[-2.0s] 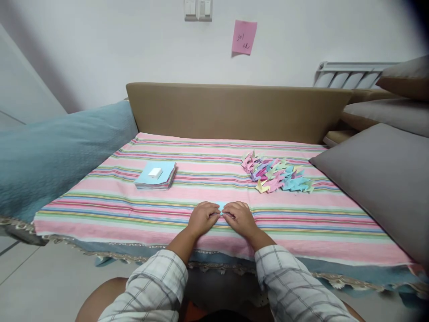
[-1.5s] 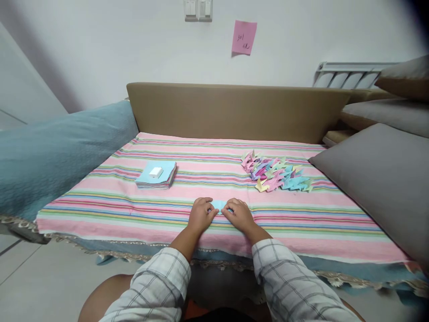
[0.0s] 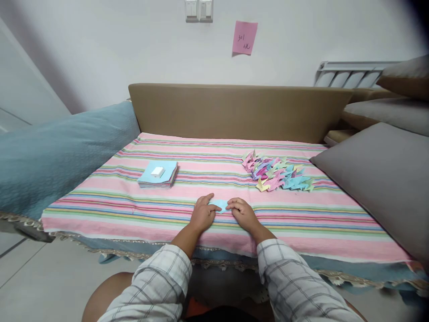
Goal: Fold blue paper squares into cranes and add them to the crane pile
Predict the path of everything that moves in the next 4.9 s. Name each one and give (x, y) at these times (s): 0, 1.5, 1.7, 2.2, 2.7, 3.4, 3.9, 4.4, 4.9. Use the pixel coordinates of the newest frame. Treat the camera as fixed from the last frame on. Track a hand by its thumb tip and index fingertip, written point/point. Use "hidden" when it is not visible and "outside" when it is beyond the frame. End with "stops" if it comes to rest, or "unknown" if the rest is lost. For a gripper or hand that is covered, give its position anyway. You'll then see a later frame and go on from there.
left hand: (212, 210)/(221, 210) (212, 212)/(216, 213) (213, 214)/(217, 212) (217, 216)/(223, 211) (218, 215)/(222, 210) (221, 215)/(220, 210) (216, 210)/(221, 208) (215, 211)/(219, 210) (227, 229)/(224, 210)

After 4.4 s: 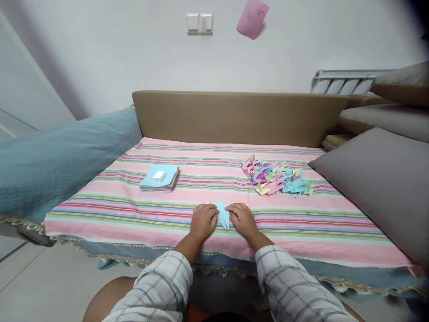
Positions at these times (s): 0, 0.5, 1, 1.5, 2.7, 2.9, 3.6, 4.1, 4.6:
left hand: (216, 214)/(220, 214) (227, 233)/(225, 213) (216, 221)/(225, 213) (219, 217)/(222, 212) stops
right hand: (233, 213)/(225, 209) (232, 215)/(224, 213) (228, 218)/(226, 217) (227, 216)/(226, 218) (226, 214)/(226, 217) (225, 214)/(226, 217) (232, 213)/(227, 213) (223, 211)/(221, 210) (223, 212)/(221, 210)

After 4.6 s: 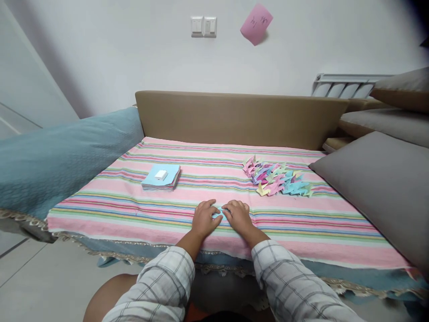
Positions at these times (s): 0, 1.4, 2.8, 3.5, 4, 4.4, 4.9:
left hand: (220, 217)/(220, 214) (216, 218)/(223, 216) (216, 220)/(222, 220) (226, 227)/(229, 220) (224, 216)/(226, 216) (217, 207)/(219, 210) (217, 210)/(219, 205)
right hand: (224, 212)/(222, 209) (228, 217)/(224, 218) (236, 223)/(228, 220) (237, 222)/(230, 220) (239, 221)/(234, 210) (240, 216)/(240, 203) (230, 225)/(222, 215)

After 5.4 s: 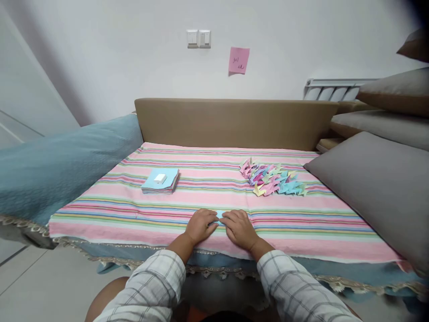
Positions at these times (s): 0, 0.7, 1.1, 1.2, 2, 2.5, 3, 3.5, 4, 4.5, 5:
left hand: (218, 224)/(220, 221) (218, 224)/(219, 224) (217, 221)/(216, 223) (216, 221)/(216, 223) (212, 225)/(221, 223) (212, 225)/(220, 223) (212, 226)/(220, 224) (211, 226)/(220, 221) (213, 228)/(220, 223) (205, 221)/(213, 212) (210, 221)/(216, 217)
right hand: (227, 226)/(220, 220) (224, 224)/(222, 222) (223, 220)/(223, 222) (223, 219)/(223, 222) (223, 213)/(220, 208) (222, 216)/(220, 215) (223, 220)/(220, 220) (228, 225)/(219, 223) (234, 223)/(228, 219) (221, 228)/(218, 221) (219, 227)/(217, 219)

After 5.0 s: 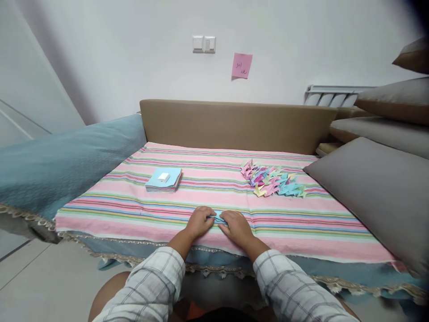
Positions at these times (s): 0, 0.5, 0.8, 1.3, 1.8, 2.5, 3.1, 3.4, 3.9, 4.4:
light blue folded origami paper: (219, 218) (224, 206) (222, 211) (223, 217) stops
left hand: (212, 219)/(218, 216) (220, 211)/(216, 201) (222, 208)/(218, 211) (224, 218)/(221, 213) (218, 215)/(222, 203) (220, 219)/(221, 218) (219, 218)/(219, 219) stops
right hand: (220, 225)/(219, 218) (225, 208)/(223, 208) (223, 210)/(224, 212) (226, 208)/(229, 207) (228, 212)/(229, 211) (225, 218)/(223, 217) stops

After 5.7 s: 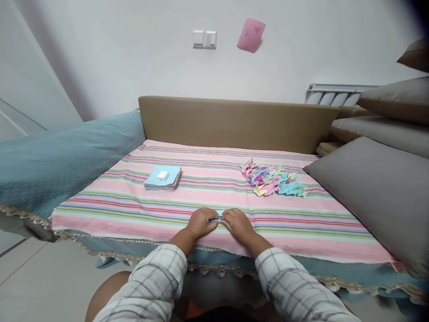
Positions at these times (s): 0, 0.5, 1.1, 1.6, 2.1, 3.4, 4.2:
left hand: (217, 222)/(220, 220) (215, 220)/(215, 222) (216, 218)/(219, 217) (214, 219)/(219, 219) (214, 220)/(220, 221) (204, 224)/(212, 219) (220, 227)/(223, 220)
right hand: (221, 221)/(221, 221) (222, 217)/(223, 221) (222, 217)/(221, 218) (221, 220)/(220, 220) (224, 221)/(220, 219) (226, 224)/(220, 221) (240, 220)/(233, 219)

